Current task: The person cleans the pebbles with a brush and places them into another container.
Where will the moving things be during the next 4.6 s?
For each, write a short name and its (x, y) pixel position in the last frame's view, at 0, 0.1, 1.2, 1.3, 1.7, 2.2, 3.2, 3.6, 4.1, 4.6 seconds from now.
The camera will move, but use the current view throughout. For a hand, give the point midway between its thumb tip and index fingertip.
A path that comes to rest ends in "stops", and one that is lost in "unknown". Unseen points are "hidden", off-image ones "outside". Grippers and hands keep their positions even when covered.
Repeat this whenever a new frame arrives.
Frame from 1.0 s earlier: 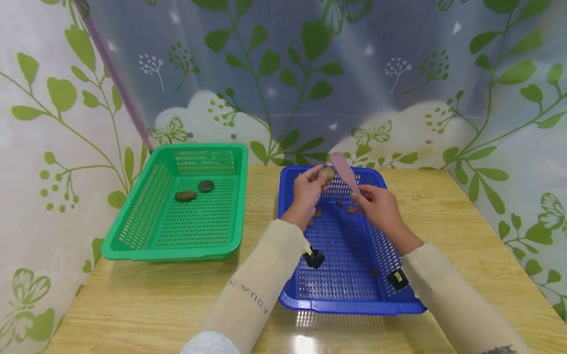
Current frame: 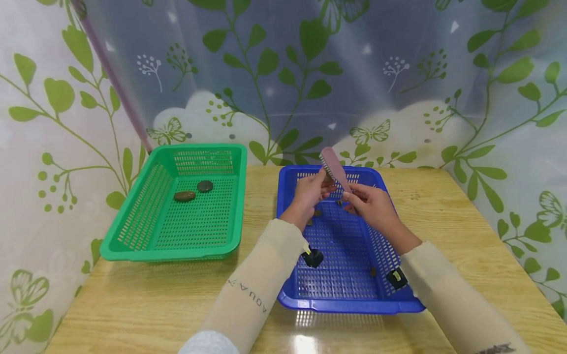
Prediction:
pink brush with white bristles: (337, 170) (336, 170) (341, 170) (336, 171) (333, 173) (352, 171) (334, 174) (339, 173) (347, 169) (334, 172)

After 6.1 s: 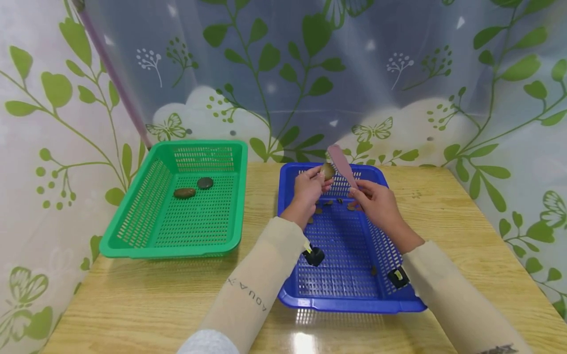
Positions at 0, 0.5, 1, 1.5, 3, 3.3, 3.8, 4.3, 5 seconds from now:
pink brush with white bristles: (344, 167) (333, 173) (357, 173) (349, 168) (344, 181) (346, 169) (333, 177) (336, 181) (342, 176)

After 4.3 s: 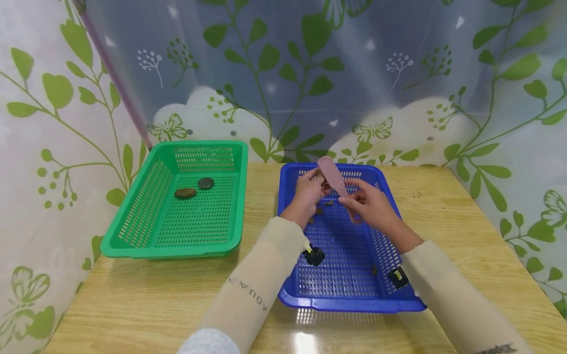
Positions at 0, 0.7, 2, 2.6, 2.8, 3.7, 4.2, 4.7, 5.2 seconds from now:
pink brush with white bristles: (336, 181) (342, 176) (340, 174) (353, 172) (353, 171) (359, 184) (358, 189) (351, 197) (346, 205)
olive-tan oval pebble: hidden (329, 178) (328, 177) (327, 170) (326, 169) (281, 142) (236, 141) (220, 160) (218, 192)
left hand: (323, 170) (325, 172) (327, 176) (323, 172) (323, 171) (284, 146) (241, 143) (225, 163) (221, 193)
right hand: (338, 189) (345, 193) (342, 190) (351, 189) (350, 189) (348, 195) (347, 199) (342, 206) (340, 208)

